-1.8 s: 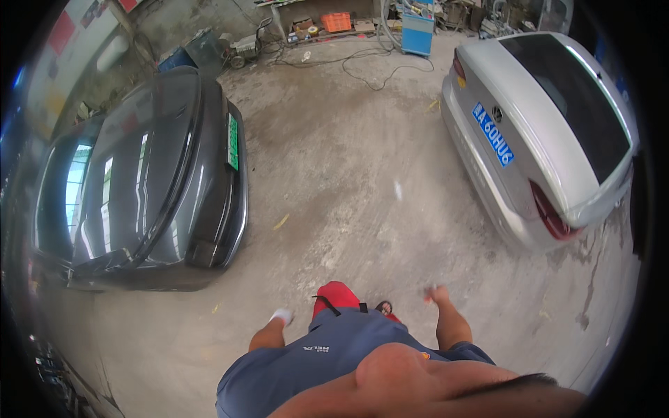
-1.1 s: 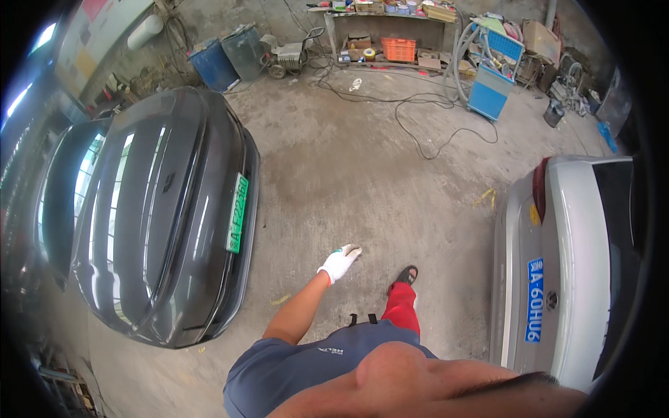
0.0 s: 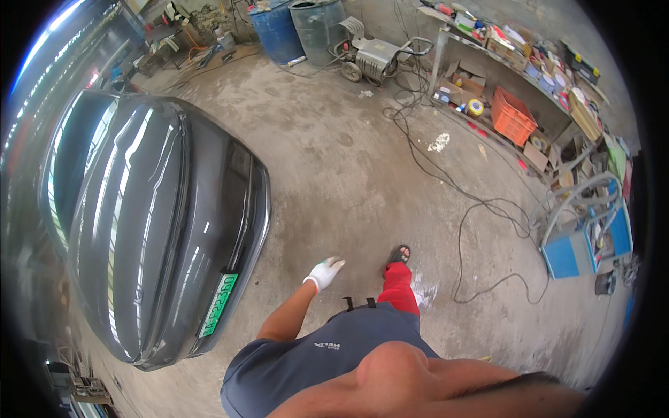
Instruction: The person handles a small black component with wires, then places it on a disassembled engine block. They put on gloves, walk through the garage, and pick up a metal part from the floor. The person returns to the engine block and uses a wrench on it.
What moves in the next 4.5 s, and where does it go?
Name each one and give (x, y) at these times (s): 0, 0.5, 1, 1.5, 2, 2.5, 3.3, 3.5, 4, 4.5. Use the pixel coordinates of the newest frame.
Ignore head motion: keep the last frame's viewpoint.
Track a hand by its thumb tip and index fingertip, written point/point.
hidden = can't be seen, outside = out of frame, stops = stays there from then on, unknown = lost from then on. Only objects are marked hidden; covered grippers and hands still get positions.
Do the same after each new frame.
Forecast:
dirty white work glove: (464, 234) (448, 136) (409, 162) (376, 102) (304, 67) (289, 63) (269, 59) (265, 58) (221, 45) (234, 43)
left hand: (341, 265)/(339, 264) (314, 268)/(317, 277) (287, 145)/(289, 152) (284, 151)/(288, 155) (258, 121)/(261, 124) (240, 110)/(240, 115) (204, 80)/(207, 82) (200, 79)/(203, 81) (199, 73)/(201, 74) (189, 70)/(191, 71)
right hand: (427, 353)/(425, 354) (434, 142)/(439, 144) (415, 161)/(416, 165) (363, 92)/(367, 91) (311, 63)/(316, 64) (291, 66)/(294, 68) (271, 52)/(273, 53) (264, 57)/(266, 58) (223, 42)/(226, 43) (231, 44)/(237, 44)

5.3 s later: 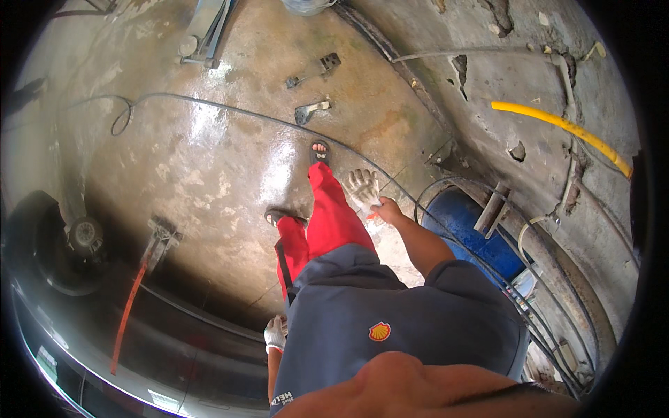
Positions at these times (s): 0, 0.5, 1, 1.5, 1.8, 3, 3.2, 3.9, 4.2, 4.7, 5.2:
dirty white work glove: (363, 191) (342, 177) (324, 157) (341, 130) (363, 123) (348, 126) stops
long dark metal suspension arm: (315, 70) (315, 70) (315, 70) (315, 70) (316, 71) (303, 86) stops
left hand: (277, 315)/(282, 317) (246, 261)/(247, 258) (273, 166)/(269, 159) (291, 97)/(281, 83) (292, 90)/(292, 85) (290, 110)/(302, 109) (290, 111)/(301, 111) (284, 118)/(299, 120) (284, 117)/(298, 117) (286, 120)/(296, 119) (285, 112)/(295, 113)
right hand: (369, 207)/(377, 206) (352, 193)/(355, 184) (340, 167)/(342, 161) (363, 140)/(363, 136) (372, 136)/(372, 132) (365, 138)/(364, 131) stops

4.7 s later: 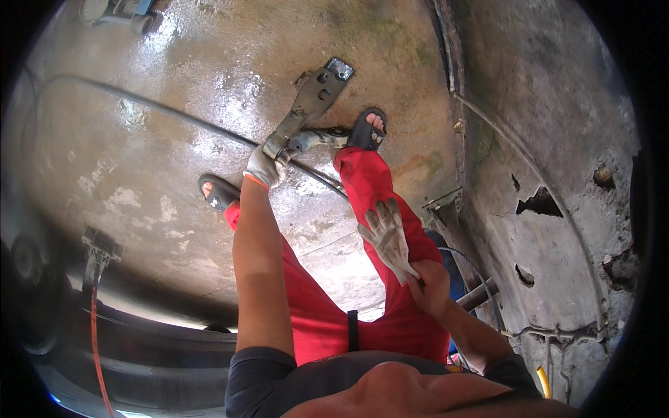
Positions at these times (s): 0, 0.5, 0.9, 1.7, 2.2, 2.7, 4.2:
dirty white work glove: (387, 237) (386, 238) (386, 239) (387, 239) (387, 240) (386, 240) (337, 188)
long dark metal suspension arm: (310, 104) (319, 112) (332, 130) (336, 130) (338, 130) (337, 131) (307, 72)
left hand: (268, 141)/(287, 145) (273, 141)/(288, 142) (310, 163)/(299, 152) (318, 173)/(303, 155) (319, 174)/(307, 155) (321, 173)/(321, 157) (209, 321)/(205, 314)
right hand: (410, 277)/(411, 270) (408, 279)/(409, 271) (407, 280)/(409, 271) (410, 278)/(410, 272) (409, 280)/(410, 271) (407, 280)/(409, 272) (366, 194)/(364, 182)

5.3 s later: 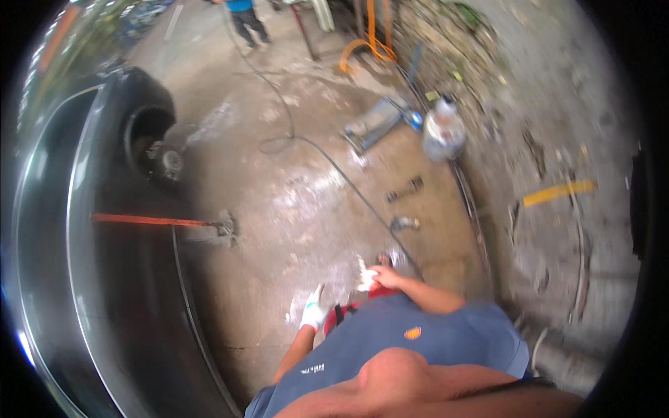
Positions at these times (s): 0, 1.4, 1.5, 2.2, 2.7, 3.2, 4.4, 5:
dirty white work glove: (366, 276) (307, 402) (306, 404) (313, 390) (295, 411) (303, 399) (331, 385) (303, 357)
left hand: (335, 304)/(323, 286) (313, 401)/(315, 397) (313, 406)/(316, 402) (314, 394)/(316, 394) (299, 410)/(303, 413) (307, 396)/(308, 397) (327, 392)/(326, 383) (302, 355)/(311, 357)
right hand: (374, 276)/(367, 269) (405, 285)/(405, 274) (394, 296)/(393, 289) (422, 340)/(423, 339) (389, 378)/(390, 375) (378, 386)/(378, 384) (328, 387)/(330, 383) (305, 363)/(310, 363)

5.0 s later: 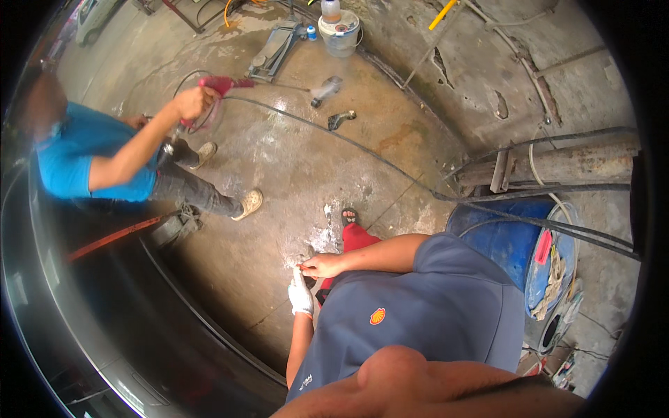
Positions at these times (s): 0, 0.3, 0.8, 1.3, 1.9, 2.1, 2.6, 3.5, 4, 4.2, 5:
dirty white work glove: (299, 272) (299, 243) (309, 221) (311, 212) (363, 188) (370, 192) (377, 190) hidden hidden hidden hidden
left hand: (296, 268)/(308, 269) (294, 247)/(304, 252) (299, 231)/(302, 234) (306, 229)/(309, 232) (370, 217)/(369, 221) (387, 219)/(382, 221) (390, 215)/(388, 214) (282, 215)/(284, 223) (289, 186)/(288, 189) (287, 202)/(279, 208) (305, 150)/(295, 155)
right hand: (303, 275)/(309, 275) (301, 259)/(304, 255) (313, 248)/(313, 243) (311, 217)/(308, 212) (361, 177)/(353, 170) (360, 184)/(346, 179) (373, 172)/(360, 171) (405, 174)/(404, 186) (375, 142)/(382, 147) (377, 136)/(385, 141) (396, 145)/(396, 151)

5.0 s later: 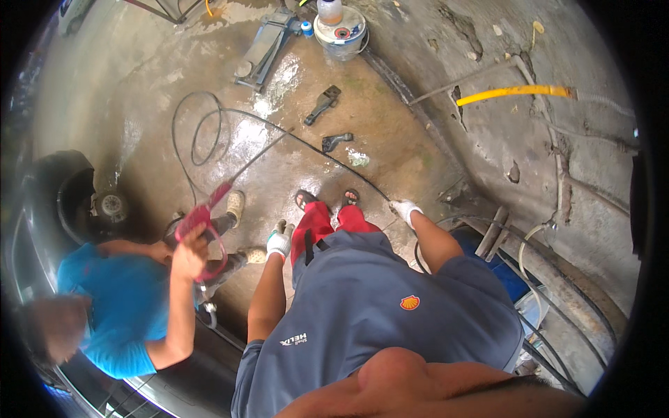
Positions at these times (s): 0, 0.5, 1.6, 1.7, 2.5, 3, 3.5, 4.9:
long dark metal suspension arm: (322, 104) (322, 104) (296, 126) (277, 152) (212, 205) (164, 139) (84, 104) (70, 100)
short curved metal bracket: (337, 141) (337, 141) (353, 138) (373, 143) (274, 62) (181, 22) hidden (77, 59)
left hand: (292, 225)/(284, 223) (309, 183)/(299, 177) (304, 139)/(301, 147) (289, 164)/(290, 173) (219, 201)/(224, 209) (167, 135)/(172, 139) (89, 116)/(93, 112) (72, 98)/(76, 100)
right hand: (390, 204)/(389, 206) (388, 191)/(394, 185) (361, 146)/(376, 146) (383, 153)/(391, 156) (284, 66)/(291, 68) (192, 18)/(201, 13) (166, 22)/(172, 18) (80, 57)/(83, 52)

